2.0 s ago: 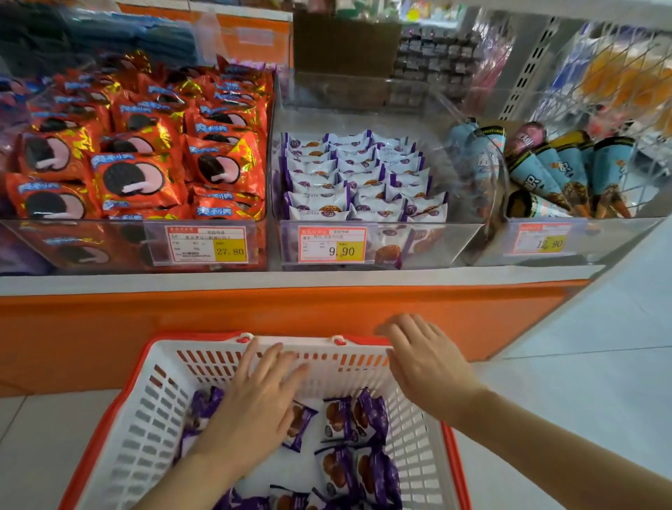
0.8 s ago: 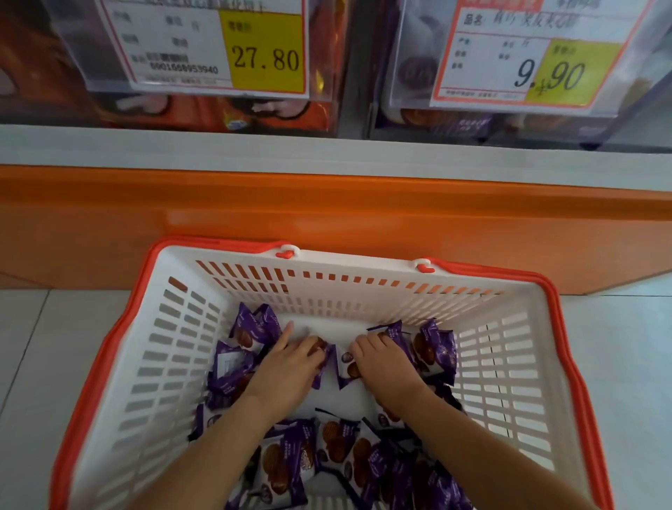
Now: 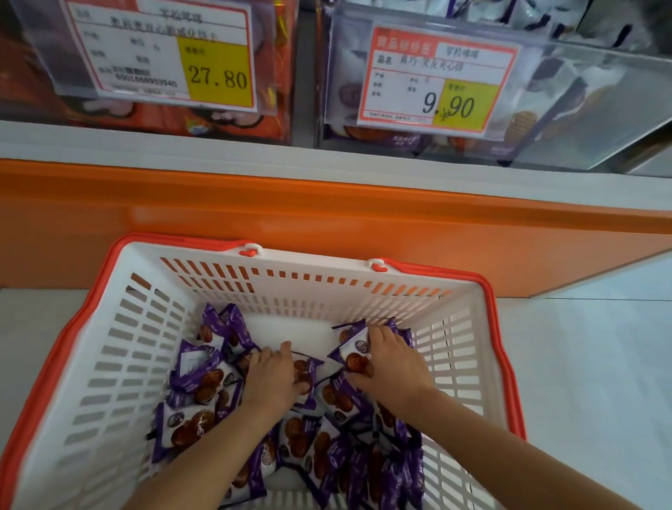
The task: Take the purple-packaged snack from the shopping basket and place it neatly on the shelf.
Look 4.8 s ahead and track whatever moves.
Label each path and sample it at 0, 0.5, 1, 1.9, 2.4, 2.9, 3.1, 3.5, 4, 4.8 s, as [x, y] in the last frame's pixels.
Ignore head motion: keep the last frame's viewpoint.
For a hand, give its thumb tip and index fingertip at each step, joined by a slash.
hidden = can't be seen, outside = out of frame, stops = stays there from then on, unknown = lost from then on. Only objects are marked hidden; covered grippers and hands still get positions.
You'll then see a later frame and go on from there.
purple and white snack packet: [354, 350] [367, 342] [433, 317] [611, 61] [589, 98] [566, 126] [552, 139] stops
purple and white snack packet: [302, 376] [320, 360] [356, 317] [505, 173] [505, 171] [510, 169] [538, 159] outside hidden outside
left hand: [311, 373]/[290, 334] [332, 365]/[312, 347] [370, 325]/[353, 291] [448, 218]/[464, 141] [439, 211]/[456, 136] [445, 218]/[457, 141] [505, 207]/[496, 133] [627, 87]/outside unknown
right hand: [346, 364]/[362, 331] [354, 355]/[377, 328] [417, 329]/[432, 329] [638, 64]/[586, 2] [631, 58]/[587, 57] [602, 58]/[558, 84] [650, 0]/[588, 1] [607, 67]/outside outside outside

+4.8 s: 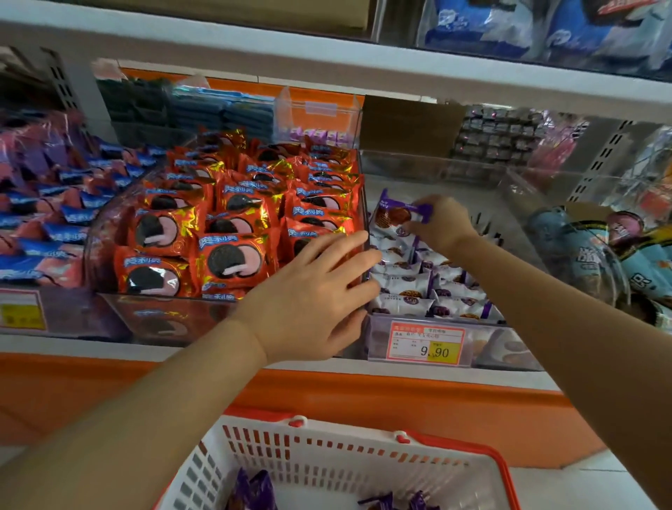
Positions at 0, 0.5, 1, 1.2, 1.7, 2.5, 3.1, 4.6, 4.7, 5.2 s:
purple and white snack packet: [399, 216] [389, 203] [386, 207] [381, 194] [383, 198] stops
left hand: [361, 305]/[363, 285] [362, 304]/[362, 287] [362, 305]/[362, 288] [363, 305]/[366, 287] [362, 304]/[366, 285] [361, 303]/[362, 284] [359, 307]/[367, 294] outside/[273, 480] outside/[287, 494] outside
right hand: [402, 224]/[415, 203] [395, 192]/[404, 168] [390, 219]/[391, 173] [390, 198]/[383, 157] [385, 212]/[377, 178] [398, 213]/[386, 186] [461, 348]/[445, 308] outside/[360, 485] outside/[366, 487] outside

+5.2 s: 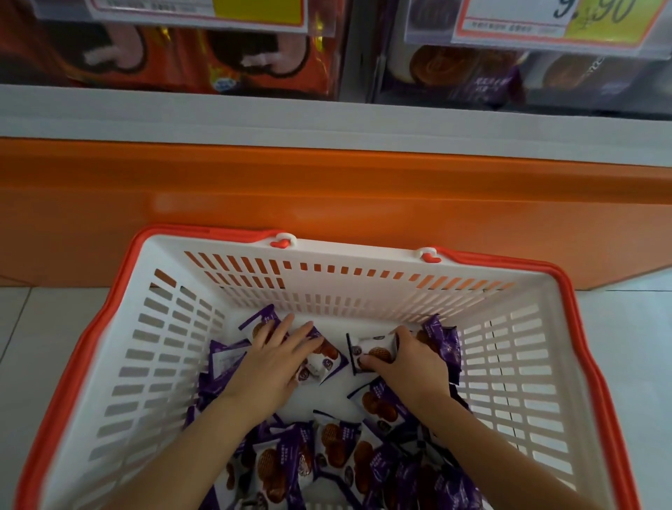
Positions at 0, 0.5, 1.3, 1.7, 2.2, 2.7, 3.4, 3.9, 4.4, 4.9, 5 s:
purple and white snack packet: [373, 351] [381, 351] [375, 339] [388, 341] outside hidden outside outside outside hidden hidden
purple and white snack packet: [320, 360] [328, 391] [318, 353] [326, 334] [471, 253] hidden hidden hidden hidden hidden hidden
left hand: [283, 407]/[311, 349] [327, 372]/[346, 347] [332, 358]/[320, 339] [338, 342]/[324, 307] [473, 283]/[483, 231] unknown
right hand: [360, 350]/[390, 337] [376, 350]/[396, 346] [372, 340]/[385, 339] [380, 346]/[387, 336] [563, 252]/[542, 225] unknown

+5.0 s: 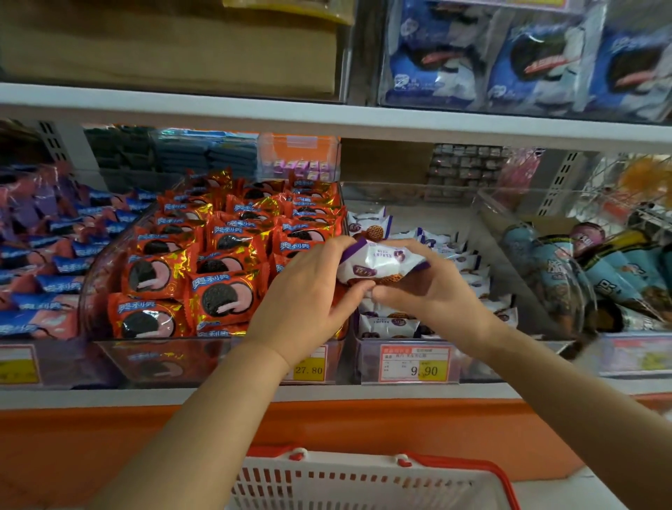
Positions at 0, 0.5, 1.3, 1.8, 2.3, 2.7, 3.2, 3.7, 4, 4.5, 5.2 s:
purple and white snack packet: [378, 262] [392, 232] [371, 237] [368, 245] [373, 241] stops
purple and white snack packet: outside outside outside outside outside outside outside outside outside outside [486, 475]
purple and white snack packet: outside outside outside outside outside outside outside outside outside outside [374, 494]
left hand: [376, 280]/[353, 236] [359, 284]/[355, 270] [359, 284]/[356, 274] [360, 285]/[357, 274] [354, 295]/[351, 281] [358, 405]/[370, 370] outside outside outside outside [369, 489]/[358, 459]
right hand: [372, 296]/[368, 253] [385, 237]/[400, 230] [375, 242]/[384, 219] [376, 252]/[371, 231] [429, 359]/[401, 342] [440, 467]/[414, 450] outside outside outside outside [456, 479]/[477, 447]

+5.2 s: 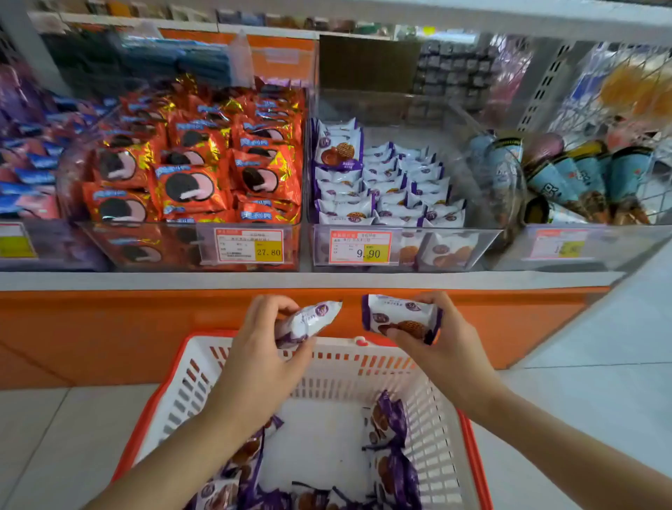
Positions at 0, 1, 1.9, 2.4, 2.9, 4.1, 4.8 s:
purple and white snack packet: [400, 317] [343, 141] [341, 155] [324, 144] [324, 144] hidden hidden
purple and white snack packet: [307, 322] [327, 204] [324, 207] [319, 187] [346, 181] [339, 172] [339, 171]
left hand: [316, 339]/[304, 313] [322, 221]/[321, 186] [323, 223]/[319, 188] [328, 197]/[316, 172] [327, 214]/[333, 184] [304, 221]/[311, 197] [305, 221]/[310, 205]
right hand: [387, 333]/[405, 308] [344, 147]/[365, 120] [344, 165]/[356, 130] [363, 208]/[344, 170] [358, 197]/[355, 174] [347, 176]/[341, 148] [374, 215]/[363, 195]

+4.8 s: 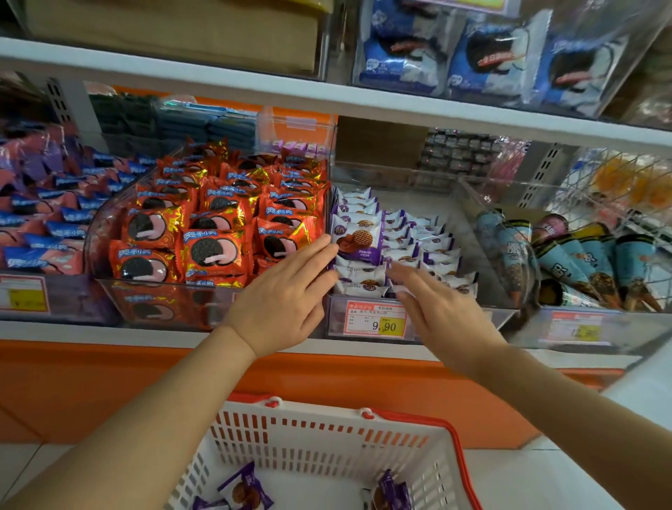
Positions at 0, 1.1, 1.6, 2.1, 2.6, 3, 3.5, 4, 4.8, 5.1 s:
purple and white snack packet: hidden outside outside outside [361, 502] [411, 404] [404, 253] [360, 246] stops
purple and white snack packet: hidden outside outside outside [300, 479] [339, 361] [324, 316] [315, 324] [358, 311] [403, 276]
left hand: [323, 290]/[327, 273] outside outside outside [310, 483]/[302, 458] [340, 371]/[336, 337] [326, 332]/[310, 301] [325, 336]/[312, 300] [363, 329]/[349, 305] [360, 312]/[342, 279]
right hand: [392, 290]/[381, 267] [359, 497]/[345, 474] outside outside [362, 499]/[370, 470] [405, 396]/[414, 373] [405, 256]/[423, 234] [372, 246]/[368, 223] [371, 328]/[361, 306] [402, 293]/[398, 283]

